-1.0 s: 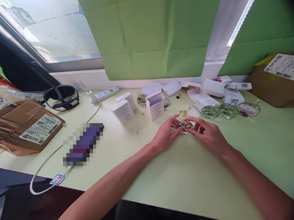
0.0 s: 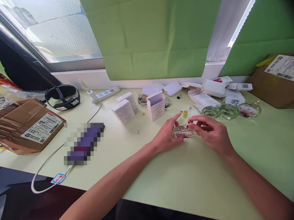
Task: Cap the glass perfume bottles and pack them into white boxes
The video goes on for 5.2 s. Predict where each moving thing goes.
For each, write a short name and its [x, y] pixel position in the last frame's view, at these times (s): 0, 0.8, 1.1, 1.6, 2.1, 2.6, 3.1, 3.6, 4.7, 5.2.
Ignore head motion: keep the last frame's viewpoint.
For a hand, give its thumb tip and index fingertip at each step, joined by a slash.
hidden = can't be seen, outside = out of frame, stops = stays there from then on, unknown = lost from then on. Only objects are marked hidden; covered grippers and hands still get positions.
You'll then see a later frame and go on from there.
gold bottle cap: [185, 114] [185, 114] [185, 114] [185, 114] [185, 114] [185, 114] [185, 114] [185, 114] [191, 104] [186, 114]
left hand: [184, 137]/[181, 114] [189, 143]/[184, 118] [189, 142]/[184, 118] [183, 134]/[184, 116] [182, 132]/[186, 116] [181, 130]/[186, 116] stops
right hand: [191, 126]/[189, 122] [190, 128]/[187, 123] [190, 129]/[187, 125] [191, 128]/[186, 122] [189, 131]/[185, 121] [187, 130]/[185, 121] [187, 130]/[185, 121] [187, 130]/[184, 121] [192, 107]/[191, 102] [190, 116]/[186, 112]

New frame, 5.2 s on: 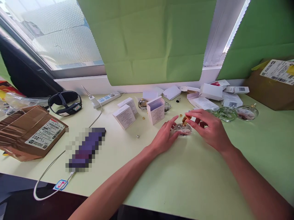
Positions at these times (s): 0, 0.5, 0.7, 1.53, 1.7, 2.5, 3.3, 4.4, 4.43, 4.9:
round clear glass perfume bottle: [182, 130] [182, 130] [182, 131] [182, 130] [182, 130] [175, 106] [175, 112] stops
gold bottle cap: [186, 119] [185, 121] [185, 123] [184, 123] [184, 122] [182, 93] [174, 99] [172, 103] stops
small white box with printed text: [156, 111] [156, 111] [156, 111] [156, 111] [156, 110] [173, 120] stops
left hand: [180, 133]/[178, 117] [180, 133]/[178, 117] [180, 133]/[178, 117] [158, 117]/[153, 109] [157, 115]/[151, 106] [169, 122]/[165, 108] [171, 122]/[166, 110] stops
right hand: [189, 121]/[185, 117] [187, 125]/[183, 122] [185, 130]/[183, 121] [184, 133]/[182, 114] [184, 131]/[183, 125] [178, 108]/[176, 100] [175, 111]/[174, 105] [172, 112]/[172, 107] [172, 112]/[172, 107] [173, 113]/[174, 109]

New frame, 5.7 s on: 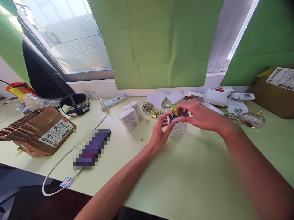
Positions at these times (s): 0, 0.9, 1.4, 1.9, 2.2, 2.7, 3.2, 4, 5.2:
gold bottle cap: [175, 110] [175, 112] [175, 114] [175, 115] [173, 115] [173, 116] [172, 119] [168, 118] [176, 119]
right hand: [176, 118]/[179, 116] [174, 114]/[173, 114] [177, 114]/[176, 114] [176, 116]/[175, 117] [172, 117]/[171, 119] [181, 116]/[184, 112] [180, 117]/[175, 119] [177, 118]/[175, 118] [179, 119]/[174, 116]

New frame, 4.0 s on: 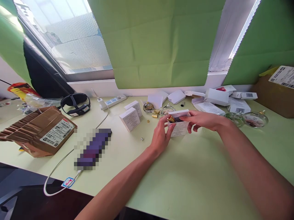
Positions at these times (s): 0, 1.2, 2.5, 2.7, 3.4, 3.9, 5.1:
gold bottle cap: [170, 118] [177, 118] [177, 119] [177, 120] [177, 120] [176, 119] hidden
left hand: [174, 126]/[171, 116] [174, 126]/[177, 117] [173, 125]/[173, 113] [173, 125]/[171, 113] [170, 122]/[169, 113] [172, 123]/[170, 114] [170, 122]/[175, 119]
right hand: [178, 118]/[176, 118] [180, 119]/[175, 115] [186, 117]/[177, 117] [186, 116]/[178, 116] [184, 118]/[177, 115] [184, 114]/[177, 116] [186, 116]/[178, 116]

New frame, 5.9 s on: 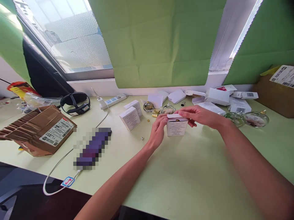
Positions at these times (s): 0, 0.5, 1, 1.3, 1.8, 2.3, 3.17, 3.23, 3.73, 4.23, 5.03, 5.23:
small white box with printed text: [177, 126] [176, 127] [176, 127] [177, 127] [176, 127] [176, 126] [169, 122] [164, 120] [140, 123] stops
white box with flower picture: [210, 108] [210, 108] [210, 108] [210, 108] [210, 108] [210, 108] [210, 108] [210, 108] [210, 108] [205, 108] [189, 126] [191, 126]
left hand: [167, 118]/[174, 118] [169, 118]/[167, 116] [170, 120]/[175, 118] [168, 121]/[171, 114] [170, 121]/[173, 116] [170, 120]/[173, 116] [167, 119]/[170, 111] [162, 117]/[165, 109] [137, 119]/[138, 112] [169, 129]/[173, 119] [185, 135]/[179, 120] [192, 149]/[185, 121]
right hand: [180, 114]/[173, 117] [179, 117]/[174, 117] [179, 120]/[173, 117] [179, 121]/[173, 117] [180, 119]/[173, 118] [178, 120]/[173, 119] [244, 86]/[241, 87] [244, 86]/[241, 87] [236, 91]/[234, 90] [199, 102]/[199, 100] [195, 123]/[183, 122] [193, 125]/[184, 126]

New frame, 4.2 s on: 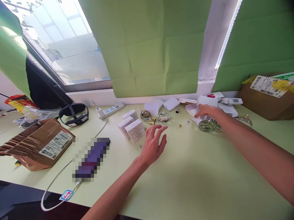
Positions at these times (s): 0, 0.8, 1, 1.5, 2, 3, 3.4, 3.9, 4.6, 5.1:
white box with flower picture: [198, 114] [183, 132] [184, 132] [183, 128] [183, 127] [181, 129] [177, 126] [178, 125] [171, 132] [172, 138]
left hand: [165, 136]/[167, 127] [179, 142]/[174, 127] [186, 154]/[179, 128] [180, 143]/[171, 124] [179, 142]/[172, 125] [178, 141]/[177, 128] [174, 137]/[173, 127] [175, 138]/[173, 127] [168, 130]/[159, 121] [173, 138]/[167, 124]
right hand: [192, 108]/[192, 107] [188, 129]/[178, 129] [186, 131]/[179, 132] [189, 129]/[182, 128] [189, 129]/[181, 128] [186, 132]/[180, 131] [181, 144]/[181, 125] [183, 139]/[180, 131] [186, 140]/[184, 130] [211, 130]/[212, 121]

